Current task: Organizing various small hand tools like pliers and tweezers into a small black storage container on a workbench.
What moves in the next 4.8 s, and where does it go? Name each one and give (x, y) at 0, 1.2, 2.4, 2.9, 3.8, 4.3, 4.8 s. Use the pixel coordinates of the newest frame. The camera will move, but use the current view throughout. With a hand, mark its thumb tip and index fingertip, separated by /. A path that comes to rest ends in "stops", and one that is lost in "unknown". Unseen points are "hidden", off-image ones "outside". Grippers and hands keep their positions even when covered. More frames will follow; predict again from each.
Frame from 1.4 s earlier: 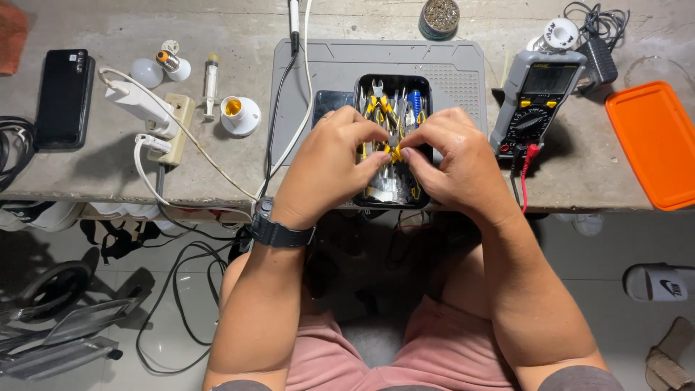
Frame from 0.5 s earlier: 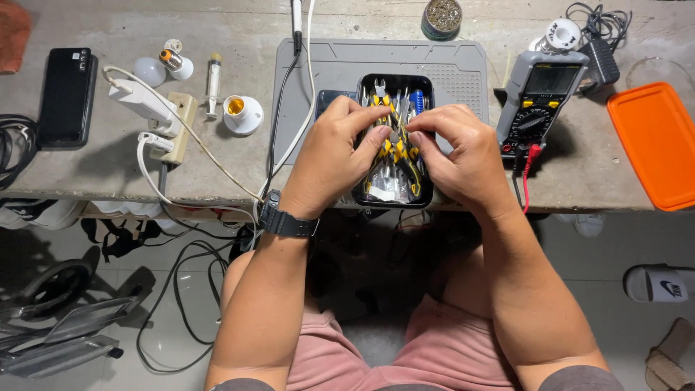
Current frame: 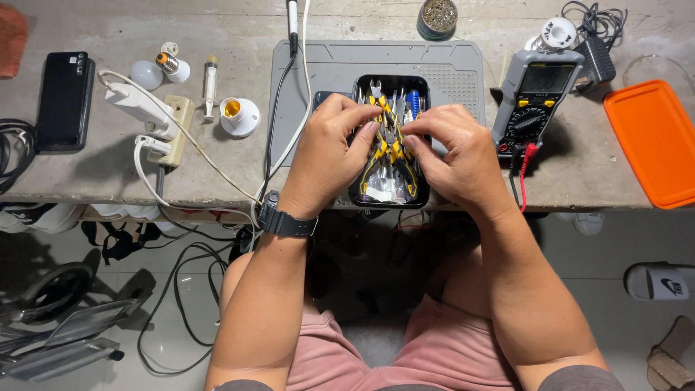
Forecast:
yellow-black long-nose pliers: (399, 157) (386, 132) (400, 124) (387, 123) (393, 138) (390, 154) (391, 156)
yellow-black small pliers: (379, 157) (375, 151) (397, 161) hidden hidden hidden hidden
left hand: (376, 123)/(384, 110) (371, 123)/(383, 114) (385, 138)/(393, 116) (368, 114)/(377, 96) (371, 116)/(368, 90) (370, 126)/(370, 104) (372, 123)/(372, 101)
right hand: (409, 135)/(403, 132) (391, 118)/(394, 118) (405, 126)/(400, 105) (411, 141)/(405, 144) (386, 150)/(381, 124) (389, 167)/(377, 145) (380, 162)/(376, 146)

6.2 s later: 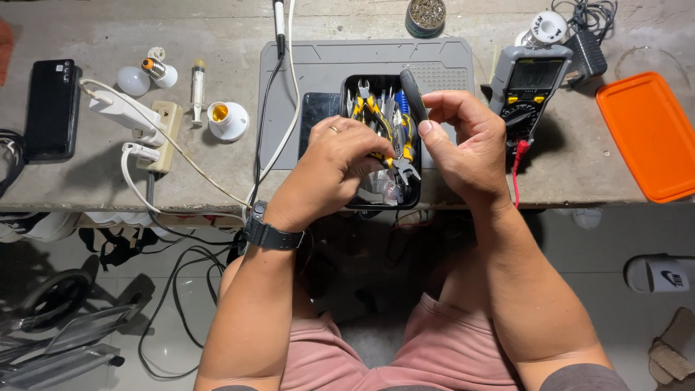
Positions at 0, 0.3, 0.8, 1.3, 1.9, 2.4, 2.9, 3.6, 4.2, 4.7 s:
yellow-black long-nose pliers: (414, 100) (420, 96) (432, 98) (422, 96) (406, 106) (386, 130) (381, 164) (381, 159) (381, 144) (384, 139)
yellow-black small pliers: (393, 164) (400, 180) (376, 136) (385, 142) (380, 143) (374, 142) (364, 142) (366, 141) (356, 143) (357, 143)
left hand: (386, 162)/(395, 152) (389, 186)/(400, 181) (348, 126)/(362, 106) (380, 139)/(381, 127) (367, 138)/(370, 122) (366, 128)/(364, 117) (347, 154)/(368, 109) (354, 163)/(369, 114) (360, 153)/(355, 143) (362, 148)/(354, 143)
right hand: (422, 122)/(425, 100) (425, 118)/(428, 95) (434, 112)/(434, 89) (428, 118)/(429, 95) (413, 127)/(418, 96) (394, 153)/(390, 121) (387, 177)/(376, 159) (383, 177)/(376, 155) (390, 162)/(385, 136) (395, 160)/(389, 132)

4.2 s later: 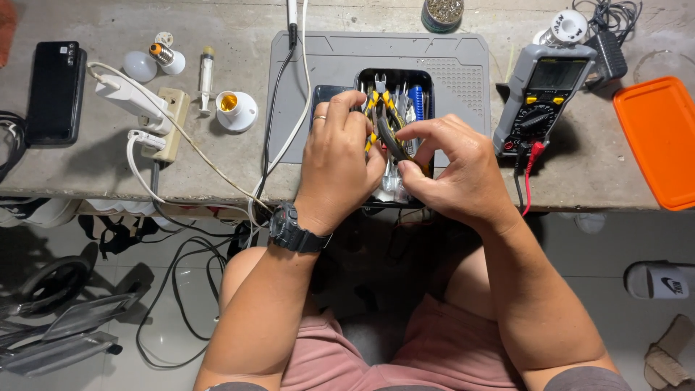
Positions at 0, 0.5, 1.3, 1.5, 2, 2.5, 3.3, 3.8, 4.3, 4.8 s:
yellow-black side cutters: (380, 101) (380, 101) (380, 101) (380, 101) (380, 101) (380, 101) (380, 101) (381, 102) (325, 69) (307, 110)
yellow-black long-nose pliers: (392, 141) (396, 136) (394, 134) (397, 133) (387, 151) (389, 153) (395, 157) (404, 135) (430, 102) (404, 92)
left hand: (369, 149)/(365, 140) (371, 145)/(363, 139) (377, 142)/(371, 134) (377, 141)/(372, 133) (360, 136)/(376, 121) (365, 147)/(376, 124) (361, 124)/(376, 95) (366, 114)/(371, 94) (313, 64)/(306, 31) (336, 105)/(324, 80)
right hand: (401, 160)/(397, 133) (406, 158)/(402, 129) (406, 157)/(399, 127) (408, 155)/(402, 125) (395, 166)/(387, 150) (389, 171)/(386, 154) (386, 168)/(385, 146) (409, 156)/(412, 133) (449, 135)/(449, 115) (423, 121)/(417, 110)

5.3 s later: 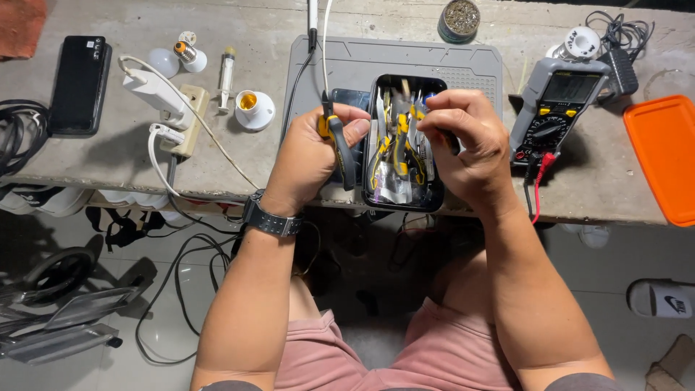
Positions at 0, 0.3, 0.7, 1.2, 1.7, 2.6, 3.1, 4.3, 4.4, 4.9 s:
yellow-black side cutters: (336, 138) (351, 147) (355, 149) (367, 153) (387, 143) (378, 138) (379, 129) stops
yellow-black long-nose pliers: (417, 117) (411, 116) (403, 110) stops
left hand: (371, 127)/(367, 116) (386, 138)/(381, 125) (386, 146)/(380, 127) (385, 152)/(382, 121) (383, 130)/(378, 120) (374, 127)/(383, 109) (376, 123)/(395, 98) (379, 124)/(396, 104) (378, 125)/(396, 106) (374, 124)/(395, 98)
right hand: (428, 124)/(419, 128) (427, 106)/(425, 101) (414, 104)/(414, 99) (414, 150)/(421, 148) (412, 159)/(417, 154) (417, 157)/(418, 156) (419, 162)/(419, 158) (420, 155)/(415, 144) (418, 151)/(410, 140) (421, 147)/(409, 125)

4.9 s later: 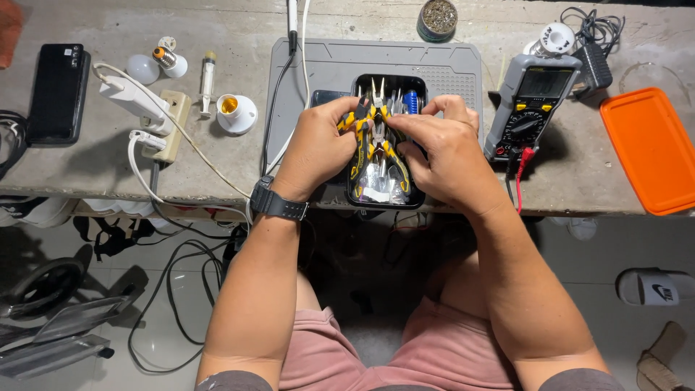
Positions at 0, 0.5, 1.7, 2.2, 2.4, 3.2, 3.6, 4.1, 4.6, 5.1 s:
yellow-black side cutters: (358, 129) (373, 117) (396, 156) (393, 153) (393, 155) (395, 129) (394, 132) (398, 153) stops
left hand: (356, 125)/(376, 99) (361, 130)/(387, 95) (390, 139)/(401, 123) (366, 111)/(383, 99) (368, 111)/(385, 98) (411, 189)/(402, 170) (388, 185)/(384, 152) (392, 182)/(373, 117) (392, 186)/(373, 118) (384, 188)/(368, 119)
right hand: (404, 146)/(390, 124) (424, 123)/(415, 100) (412, 215)/(403, 168) (396, 184)/(398, 163) (388, 174)/(402, 171) (401, 144)/(409, 144) (396, 144)/(415, 156) (395, 163)/(384, 127) (399, 161)/(389, 130) (394, 159)/(383, 134)

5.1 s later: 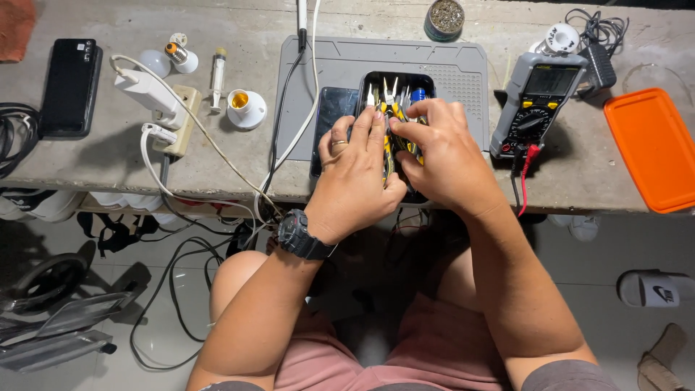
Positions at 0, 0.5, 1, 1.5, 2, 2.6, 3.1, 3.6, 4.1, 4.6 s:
orange plastic lid: (655, 149) (655, 149) (655, 149) (655, 149) (655, 149) (655, 149) (655, 149) (655, 149) (646, 137) (661, 133)
left hand: (392, 185)/(377, 117) (401, 154)/(401, 100) (416, 159)/(402, 107) (414, 158)/(399, 109) (407, 143)/(394, 101) (327, 108)/(327, 95) (338, 111)/(333, 87) (396, 125)/(396, 103) (437, 162)/(450, 137) (435, 164)/(449, 143)
right hand: (402, 156)/(392, 132) (413, 156)/(392, 122) (429, 155)/(426, 152) (430, 150)/(423, 152) (441, 121)/(432, 109) (408, 130)/(406, 120) (412, 122)/(409, 111) (543, 88)/(544, 74) (609, 162)/(613, 166) (650, 149)/(645, 162)

